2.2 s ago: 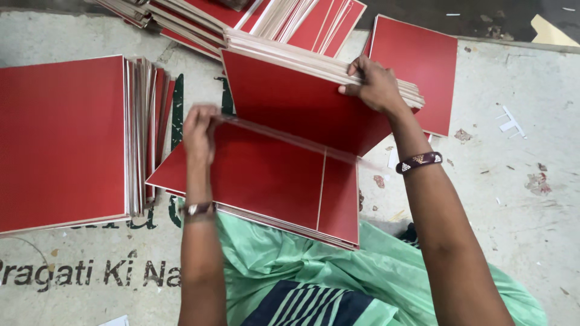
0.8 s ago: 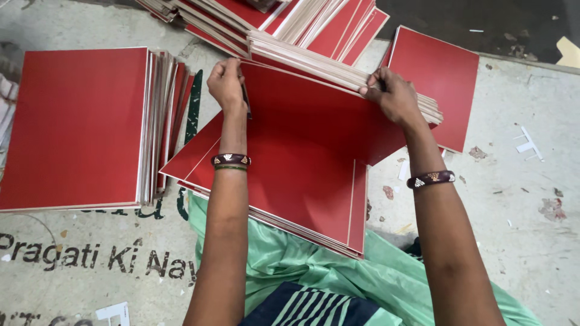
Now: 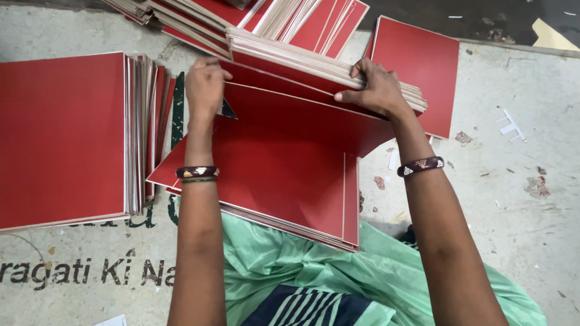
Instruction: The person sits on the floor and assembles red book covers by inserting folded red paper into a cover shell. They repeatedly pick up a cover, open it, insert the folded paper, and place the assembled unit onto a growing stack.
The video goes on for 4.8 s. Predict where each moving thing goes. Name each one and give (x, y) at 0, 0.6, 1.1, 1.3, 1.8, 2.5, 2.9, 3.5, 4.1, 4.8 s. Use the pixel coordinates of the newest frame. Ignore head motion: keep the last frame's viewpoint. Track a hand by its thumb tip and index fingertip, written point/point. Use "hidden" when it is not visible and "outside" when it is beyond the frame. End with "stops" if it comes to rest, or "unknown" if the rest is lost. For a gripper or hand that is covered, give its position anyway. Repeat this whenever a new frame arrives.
bundle of red boards: (324, 80) (313, 94) (313, 94) (318, 91) (317, 94) (317, 96) (318, 93) (323, 96) (322, 82) (325, 85)
red cover board: (304, 118) (278, 170) (283, 183) (283, 183) (283, 183) hidden hidden hidden hidden hidden
left hand: (218, 72)/(229, 80) (230, 172)/(233, 171) (251, 203)/(247, 183) (274, 106)/(269, 84) (243, 72)/(214, 45) (165, 184)/(159, 182) (218, 130)/(214, 122) (238, 61)/(231, 51) (223, 74)/(226, 71) (224, 86)/(225, 75)
right hand: (336, 98)/(357, 80) (335, 76)/(352, 67) (337, 75)/(352, 73) (339, 77)/(354, 76) (337, 78)/(353, 80) (337, 75)/(352, 74) (337, 76)/(352, 76) (339, 81)/(355, 83) (338, 80)/(352, 82) (345, 76)/(361, 77)

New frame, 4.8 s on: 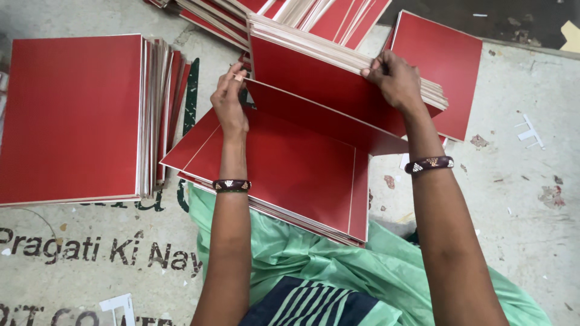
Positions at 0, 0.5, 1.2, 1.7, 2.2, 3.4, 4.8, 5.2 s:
bundle of red boards: (340, 80) (331, 91) (340, 89) (346, 89) (350, 85) (340, 87) (336, 90) (335, 94)
red cover board: (322, 120) (292, 150) (286, 167) (302, 156) (309, 152) (298, 147) (254, 159) (254, 159)
left hand: (238, 75)/(239, 64) (198, 123)/(195, 125) (197, 163)/(191, 153) (230, 151)/(222, 140) (257, 174)/(238, 149) (201, 111)/(209, 112) (253, 64)/(244, 45) (249, 50)/(242, 56)
right hand: (362, 71)/(377, 73) (358, 77)/(370, 75) (367, 72)/(379, 70) (376, 68)/(388, 68) (375, 71)/(389, 71) (369, 75)/(379, 73) (359, 82)/(371, 82) (357, 88)/(370, 89)

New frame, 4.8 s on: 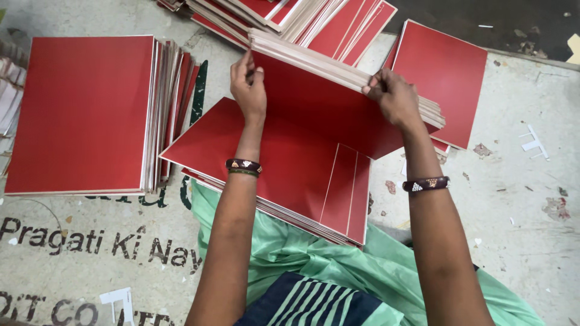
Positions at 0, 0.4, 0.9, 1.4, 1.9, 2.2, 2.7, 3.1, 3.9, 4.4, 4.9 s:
bundle of red boards: (340, 95) (340, 99) (340, 84) (342, 84) (338, 91) (336, 91) (339, 96) (339, 95) (338, 91) (341, 80) (342, 90)
red cover board: hidden hidden (326, 112) (320, 125) (272, 181) (283, 171) (283, 171) (283, 171) (283, 171) (283, 171) hidden
red cover board: hidden hidden hidden hidden hidden hidden hidden hidden (328, 109) (325, 120) (280, 162)
left hand: (260, 68)/(251, 49) (257, 54)/(249, 60) (250, 61)/(246, 61) (242, 88)/(241, 90) (167, 159)/(164, 152) (221, 122)/(218, 113) (262, 43)/(254, 47) (260, 50)/(250, 50) (251, 46)/(243, 48) (243, 70)/(245, 72) (187, 158)/(189, 157)
right hand: (363, 88)/(375, 88) (361, 94)/(374, 95) (362, 88)/(374, 89) (367, 77)/(378, 78) (363, 78)/(375, 77) (363, 79)/(374, 79) (362, 82)/(374, 84) (361, 84)/(373, 86) (358, 86)/(373, 86) (358, 87)/(377, 79) (362, 78)/(380, 76)

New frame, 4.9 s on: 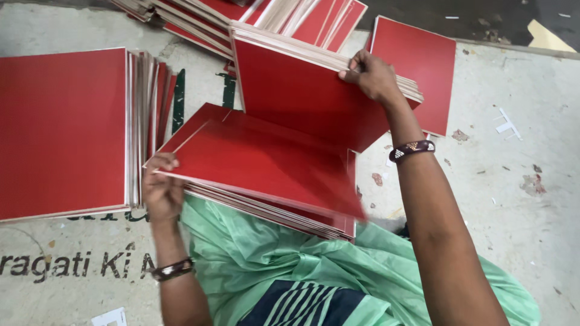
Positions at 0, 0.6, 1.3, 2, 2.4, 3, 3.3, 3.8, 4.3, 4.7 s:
bundle of red boards: (322, 89) (323, 91) (316, 90) (315, 90) (319, 88) (315, 99) (315, 80) stops
red cover board: hidden hidden (309, 132) (286, 169) (258, 166) stops
left hand: (172, 169)/(174, 168) (208, 110)/(200, 99) (226, 104)/(213, 102) (265, 174)/(264, 173) (198, 183)/(170, 182) (309, 81)/(296, 92) (305, 88)/(293, 97) (307, 97)/(296, 104) (281, 101)/(271, 101) (232, 73)/(223, 61)
right hand: (340, 75)/(357, 72) (340, 82)/(356, 78) (337, 91)/(352, 76) (338, 84)/(352, 76) (343, 73)/(354, 75) (336, 91)/(351, 84) (336, 86)/(352, 81) (339, 93)/(354, 74) (340, 110)/(351, 85) (343, 113)/(356, 84)

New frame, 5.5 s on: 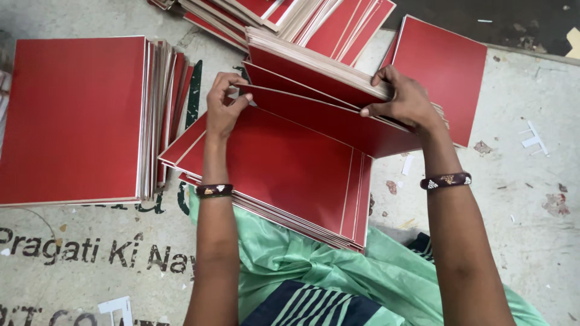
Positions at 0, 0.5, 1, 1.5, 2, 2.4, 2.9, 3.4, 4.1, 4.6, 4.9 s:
bundle of red boards: (340, 80) (339, 86) (345, 89) (348, 86) (344, 95) (344, 90) (348, 87) (343, 90) (339, 93) (338, 73) (335, 91)
red cover board: (324, 122) (326, 126) (314, 147) (288, 183) (269, 166) (302, 143) (321, 126) (296, 165) (297, 175) (297, 175) hidden
red cover board: hidden hidden hidden hidden hidden hidden hidden hidden hidden (326, 110) (301, 158)
left hand: (249, 94)/(243, 84) (233, 92)/(233, 84) (235, 122)/(234, 122) (178, 145)/(180, 139) (172, 143)/(167, 128) (210, 116)/(205, 101) (232, 88)/(223, 67) (198, 148)/(198, 149) (328, 105)/(333, 72) (330, 105)/(333, 92) (288, 173)/(295, 172)
right hand: (362, 117)/(380, 87) (365, 107)/(379, 85) (373, 81)/(383, 73) (375, 74)/(386, 66) (370, 80)/(381, 71) (371, 79)/(382, 69) (378, 78)/(389, 68) (370, 79)/(381, 74) (361, 79)/(372, 77) (363, 75)/(376, 73) (362, 74)/(374, 72)

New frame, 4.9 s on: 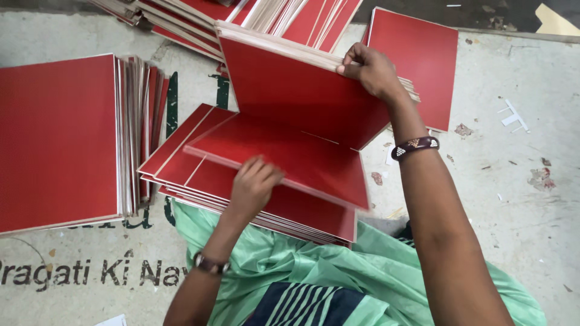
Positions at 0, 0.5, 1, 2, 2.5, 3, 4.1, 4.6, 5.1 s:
bundle of red boards: (313, 89) (314, 87) (314, 87) (314, 68) (313, 69) (310, 78) (302, 85) (303, 86) (311, 86)
red cover board: (285, 158) (289, 183) stops
red cover board: hidden hidden hidden (305, 107) (306, 112) (306, 119) (261, 140) (265, 135) (259, 189)
left hand: (274, 175)/(281, 173) (291, 199)/(289, 197) (236, 60)/(213, 37) (224, 60)/(214, 63) (217, 72)/(227, 62) (228, 89)/(236, 79) (154, 141)/(155, 136) (173, 129)/(172, 124) (164, 219)/(166, 202)
right hand: (338, 70)/(349, 67) (336, 71)/(349, 69) (337, 75)/(349, 73) (336, 79)/(349, 76) (338, 75)/(352, 72) (336, 86)/(354, 72) (328, 84)/(347, 70) (329, 84)/(348, 68) (332, 76)/(349, 68)

